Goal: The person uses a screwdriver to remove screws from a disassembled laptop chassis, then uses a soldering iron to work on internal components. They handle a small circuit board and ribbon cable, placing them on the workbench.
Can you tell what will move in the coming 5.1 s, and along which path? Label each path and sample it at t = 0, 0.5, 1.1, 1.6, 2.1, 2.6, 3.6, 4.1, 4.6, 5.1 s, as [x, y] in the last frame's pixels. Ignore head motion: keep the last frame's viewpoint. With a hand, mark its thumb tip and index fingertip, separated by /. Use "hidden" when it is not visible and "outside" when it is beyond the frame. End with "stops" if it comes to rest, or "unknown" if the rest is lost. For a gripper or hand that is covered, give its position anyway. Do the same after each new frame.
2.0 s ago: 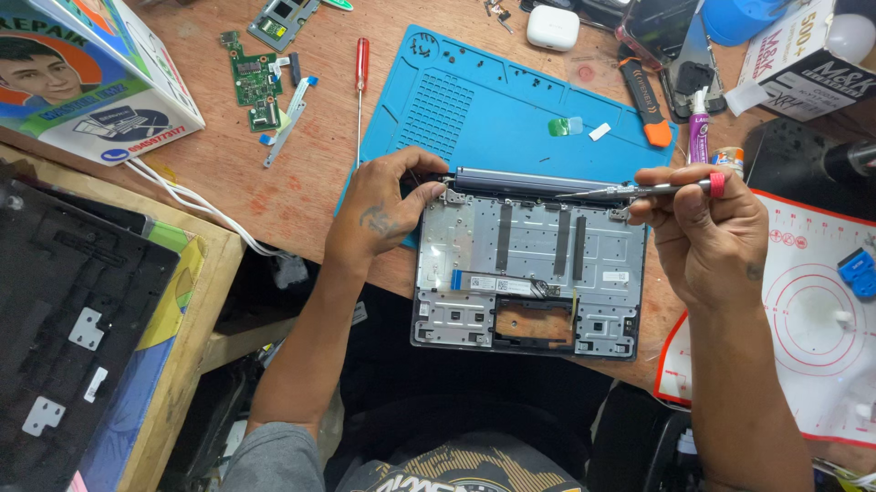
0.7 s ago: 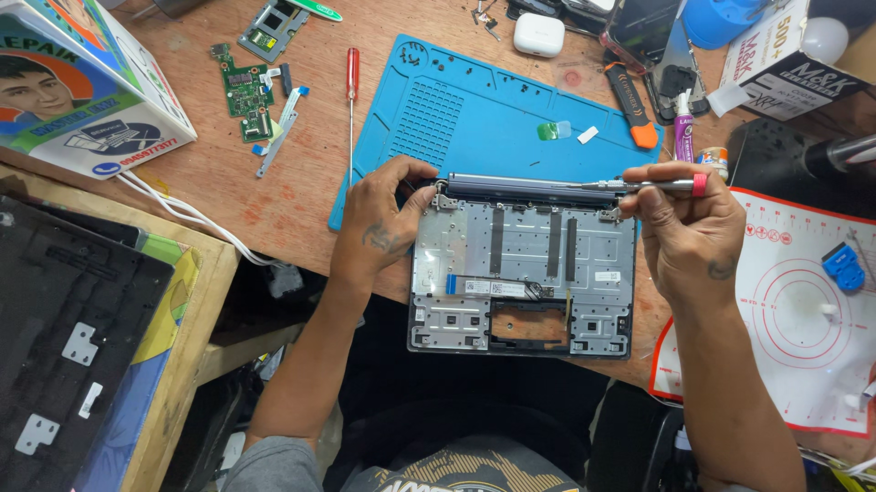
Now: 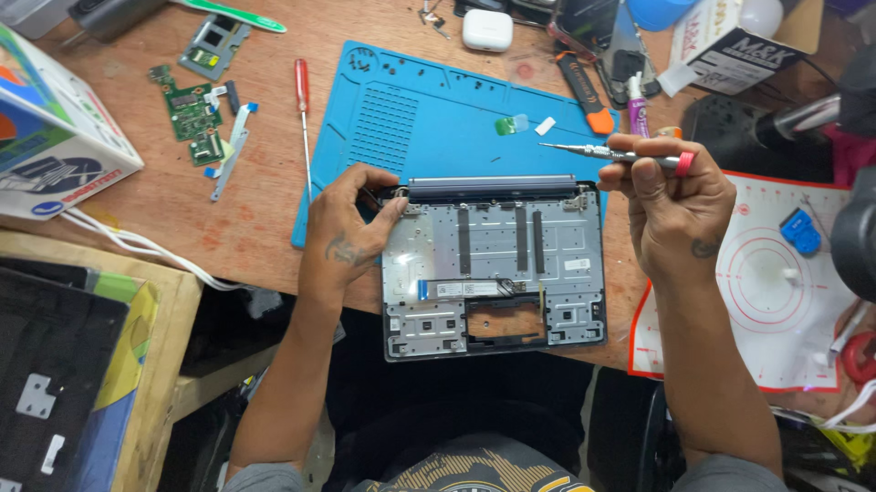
silver precision screwdriver with red cap: [619, 156] [623, 152] [665, 119] [652, 102] [617, 92] [536, 66] [541, 106] [474, 188] [448, 211] [446, 209]
right hand: [647, 162]/[641, 149] [641, 164]/[628, 148] [666, 105]/[667, 117] [641, 99]/[636, 108] [617, 86]/[644, 75] [532, 59]/[547, 43] [536, 104]/[563, 91] [468, 191]/[486, 167] [442, 216]/[454, 198] [440, 216]/[451, 198]

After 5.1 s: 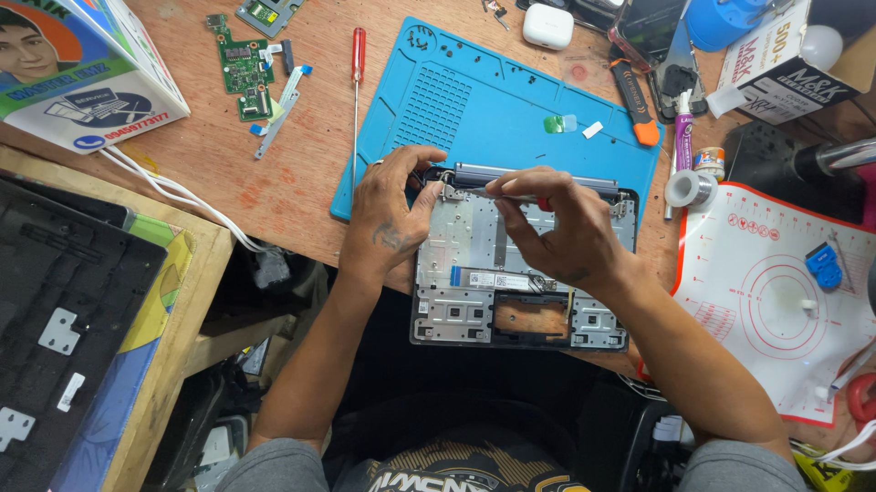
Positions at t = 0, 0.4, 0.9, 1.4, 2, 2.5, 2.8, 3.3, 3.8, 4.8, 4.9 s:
silver precision screwdriver with red cap: [506, 195] [579, 97] [575, 104] [567, 109] [575, 90] [540, 89] [549, 124] [509, 196] [499, 197] stops
right hand: [497, 203]/[516, 185] [576, 96]/[602, 87] [574, 112]/[583, 96] [561, 117]/[541, 85] [565, 99]/[556, 73] [533, 95]/[523, 75] [539, 137]/[534, 115] [501, 214]/[490, 191] [491, 215]/[482, 194] stops

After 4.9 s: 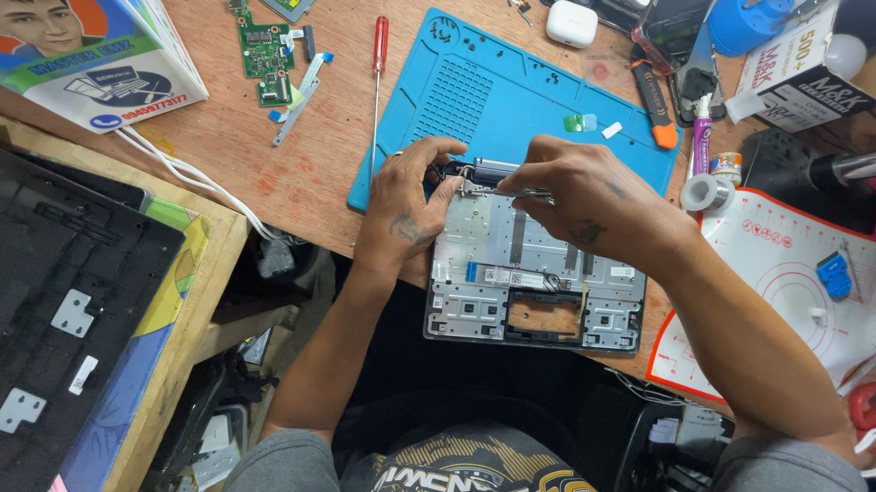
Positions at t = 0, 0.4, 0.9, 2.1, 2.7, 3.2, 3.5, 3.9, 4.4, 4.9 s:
silver precision screwdriver with red cap: [520, 193] [475, 172] [477, 170] [483, 169] [543, 146] [559, 59] [554, 46] [560, 49] [563, 155] [544, 187]
right hand: [515, 208]/[500, 190] [522, 222]/[518, 208] [470, 173]/[494, 160] [459, 187]/[487, 153] [513, 154]/[536, 148] [542, 56]/[563, 52] [540, 46]/[561, 42] [540, 47]/[563, 44] [555, 157]/[578, 153] [539, 193]/[562, 186]

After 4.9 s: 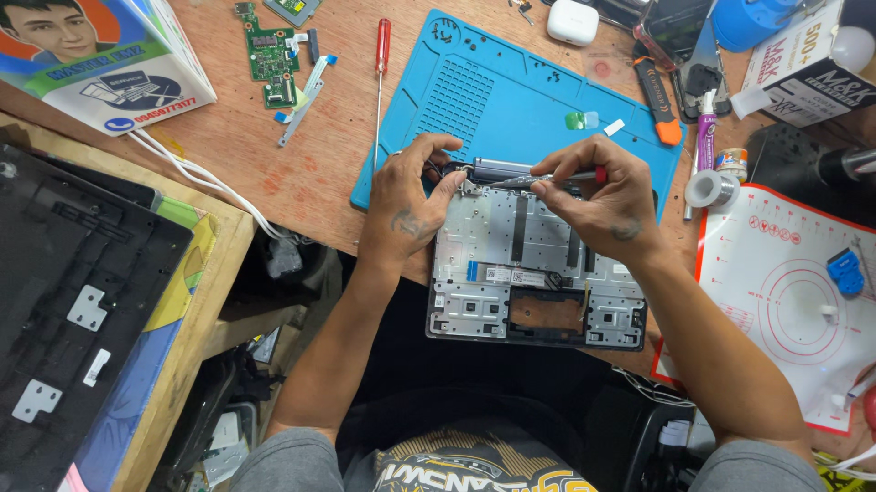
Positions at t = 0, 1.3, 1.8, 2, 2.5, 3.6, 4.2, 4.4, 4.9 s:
silver precision screwdriver with red cap: [542, 180] [474, 160] [480, 160] [487, 160] [481, 165] [558, 65] [546, 57] [547, 56] [613, 120]
left hand: [465, 177]/[457, 146] [462, 177]/[456, 147] [462, 176]/[458, 146] [463, 175]/[458, 146] [463, 176]/[458, 147] [462, 177]/[456, 147] [461, 172]/[457, 148] [460, 172]/[457, 149] [475, 161]/[463, 140]
right hand: [537, 186]/[560, 179] [457, 179]/[487, 151] [463, 160]/[492, 148] [465, 161]/[486, 136] [478, 169]/[479, 144] [542, 65]/[565, 61] [529, 55]/[552, 54] [530, 57]/[551, 54] [599, 119]/[627, 117]

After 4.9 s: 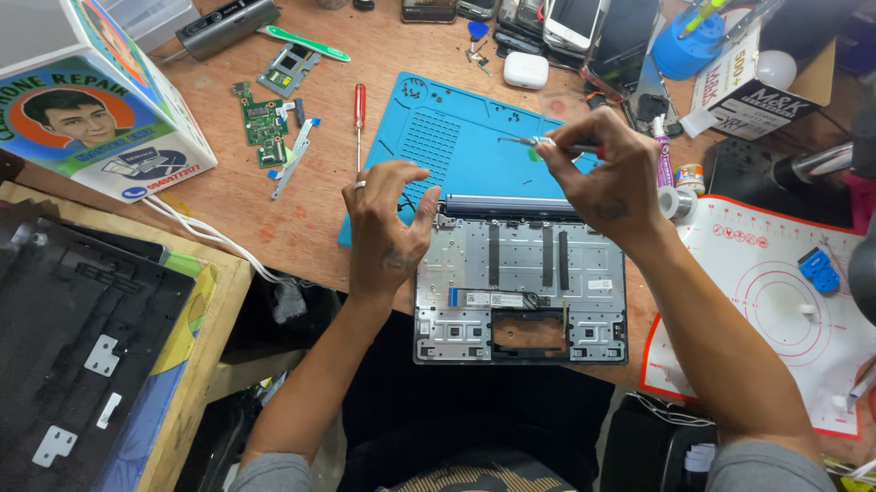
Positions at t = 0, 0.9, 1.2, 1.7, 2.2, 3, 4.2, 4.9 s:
silver precision screwdriver with red cap: [554, 145] [634, 161] [622, 168] [619, 171] [618, 172] [623, 170] [621, 172] [640, 179]
left hand: [437, 192]/[425, 175] [556, 181]/[542, 134] [551, 173]/[549, 158] [548, 176]/[543, 167] [549, 181]/[542, 170] [551, 181]/[534, 170] [549, 180]/[537, 176] [564, 202]/[562, 169]
right hand: [542, 145]/[565, 141] [617, 158]/[643, 155] [608, 168]/[631, 162] [609, 171]/[633, 167] [607, 173]/[632, 168] [612, 171]/[638, 167] [612, 171]/[637, 169] [619, 181]/[645, 170]

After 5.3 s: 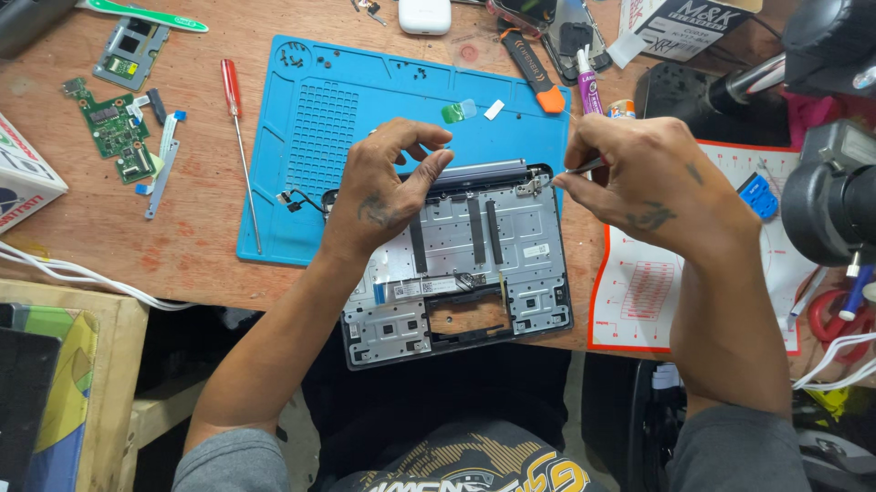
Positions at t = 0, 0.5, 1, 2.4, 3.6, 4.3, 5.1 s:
silver precision screwdriver with red cap: [580, 168] [569, 170] [564, 160] [551, 176] [556, 184] [558, 185] [551, 183]
right hand: [560, 181]/[580, 159] [548, 184]/[566, 165] [542, 164]/[562, 154] [538, 185]/[539, 167] [541, 189]/[548, 177] [541, 189]/[553, 181] [532, 186]/[541, 177]

